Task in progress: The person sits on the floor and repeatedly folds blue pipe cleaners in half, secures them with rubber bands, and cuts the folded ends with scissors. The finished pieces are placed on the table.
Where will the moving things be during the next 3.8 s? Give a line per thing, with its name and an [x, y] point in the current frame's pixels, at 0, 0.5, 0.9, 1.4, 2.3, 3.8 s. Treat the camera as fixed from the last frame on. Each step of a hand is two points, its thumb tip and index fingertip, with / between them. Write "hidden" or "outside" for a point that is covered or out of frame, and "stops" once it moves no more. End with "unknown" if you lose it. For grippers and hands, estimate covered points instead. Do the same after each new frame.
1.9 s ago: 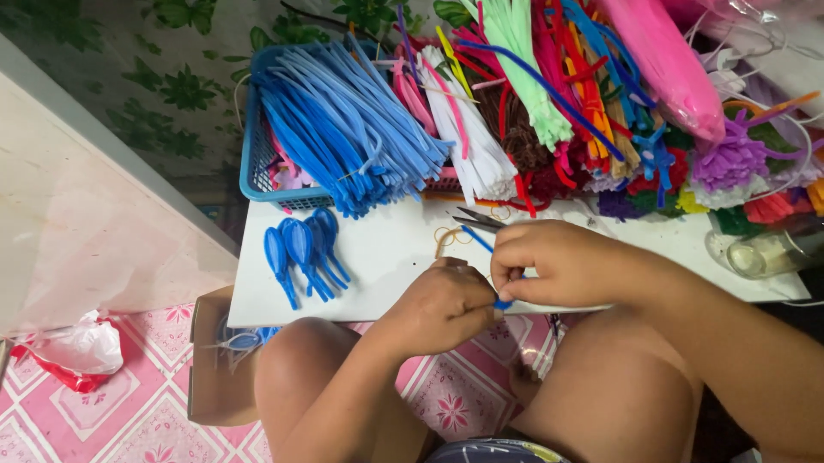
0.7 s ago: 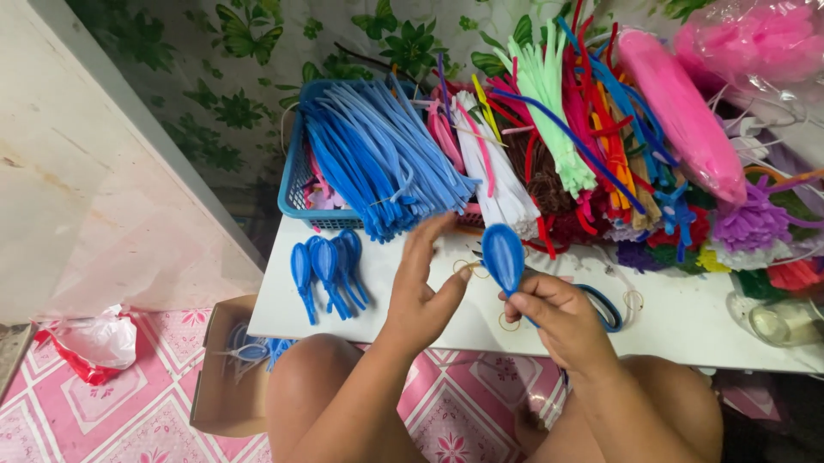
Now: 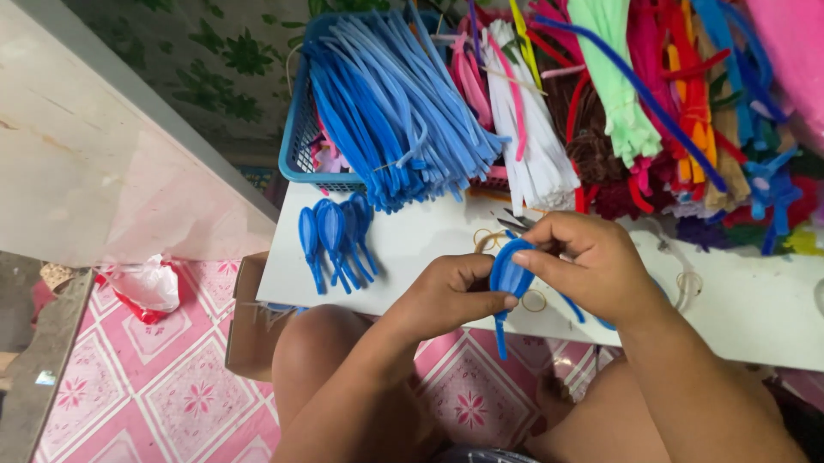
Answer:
blue pipe cleaner petal: [510, 274] [508, 279] [503, 280] [491, 321] [323, 231] hidden
left hand: [518, 298]/[512, 298] [519, 302]/[511, 300] [521, 292]/[507, 302] [503, 337]/[498, 338] [321, 229]/[311, 201] [463, 239]/[483, 226]
right hand: [518, 256]/[523, 244] [513, 256]/[514, 253] [508, 259]/[501, 254] [515, 295]/[495, 284] [486, 170]/[475, 162] [799, 283]/[789, 263]

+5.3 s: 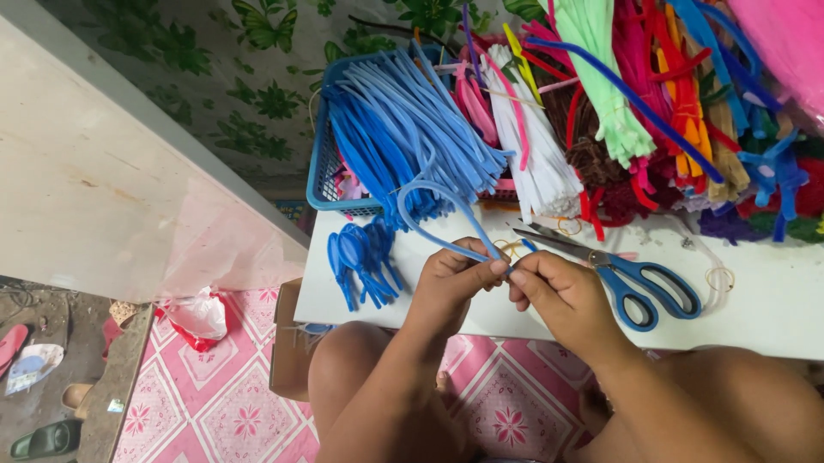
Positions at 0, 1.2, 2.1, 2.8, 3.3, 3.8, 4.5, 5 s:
light blue pipe cleaner: [409, 195] [459, 249] [507, 281] [507, 276] [510, 275] [534, 299] [518, 281] [510, 269]
short dark blue pipe cleaner piece: [530, 247] [562, 276] [520, 283] [512, 276] [515, 276] [520, 279] [526, 284] [514, 268]
left hand: [504, 266]/[500, 261] [438, 233]/[443, 225] [495, 264]/[499, 254] [500, 262]/[500, 256] [491, 254]/[480, 221] [529, 294]/[518, 299] [512, 250]/[513, 257] [512, 250]/[511, 250]
right hand: [518, 269]/[512, 290] [577, 271]/[576, 273] [533, 293]/[526, 281] [519, 290]/[509, 295] [529, 293]/[525, 300] [546, 307]/[555, 320] [527, 263]/[530, 274] [490, 279]/[489, 299]

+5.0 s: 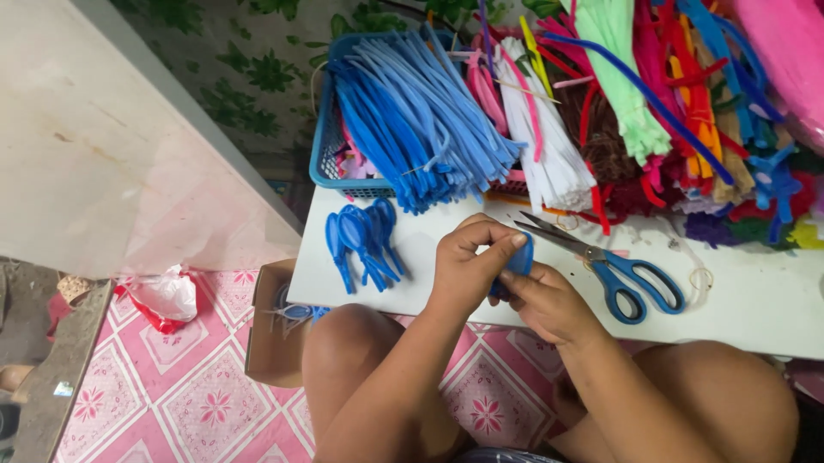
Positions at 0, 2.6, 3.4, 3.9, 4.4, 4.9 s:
light blue pipe cleaner: [518, 257] [493, 242] [531, 287] [519, 267] hidden hidden
short dark blue pipe cleaner piece: [525, 256] [499, 237] [539, 285] [525, 262] hidden hidden
long dark blue pipe cleaner: hidden [687, 341] [585, 311] [560, 313] [587, 372] [568, 269]
bundle of dark blue pipe cleaners: [382, 141] [399, 173] [414, 192] stops
left hand: [522, 239]/[521, 239] [508, 248]/[515, 246] [554, 287]/[551, 307] [532, 273]/[549, 266] [530, 296]/[525, 310] [459, 234]/[455, 227]
right hand: [496, 267]/[493, 286] [780, 293]/[762, 267] [599, 279]/[588, 276] [568, 319]/[567, 329] [555, 311]/[560, 304] [734, 331]/[708, 291]

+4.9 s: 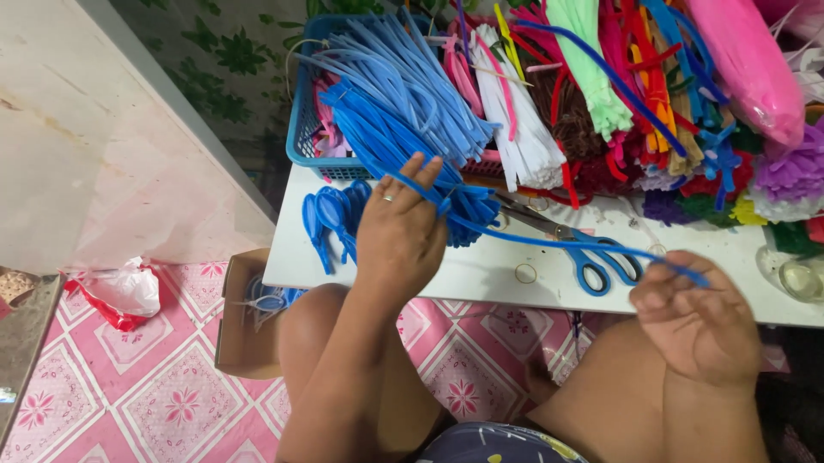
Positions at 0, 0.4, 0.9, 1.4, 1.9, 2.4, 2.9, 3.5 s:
long dark blue pipe cleaner: [547, 243] [552, 316] [535, 317] [533, 321] [613, 228] [569, 312] [563, 318] [546, 329]
bundle of dark blue pipe cleaners: [398, 152] [398, 152] [398, 152] [398, 152] [398, 152] [398, 152] [398, 152] [393, 179]
left hand: [445, 209]/[441, 203] [513, 257]/[509, 259] [517, 271]/[513, 269] [518, 277]/[515, 276] [563, 309]/[536, 326] [539, 332]/[515, 332] [439, 260]/[434, 246] [395, 203]/[374, 180]
right hand: [694, 296]/[671, 261] [592, 227]/[570, 221] [534, 226]/[518, 207] [535, 221]/[517, 227] [679, 130]/[661, 123] [565, 325]/[568, 321] [567, 320]/[575, 325] [547, 330]/[545, 339]

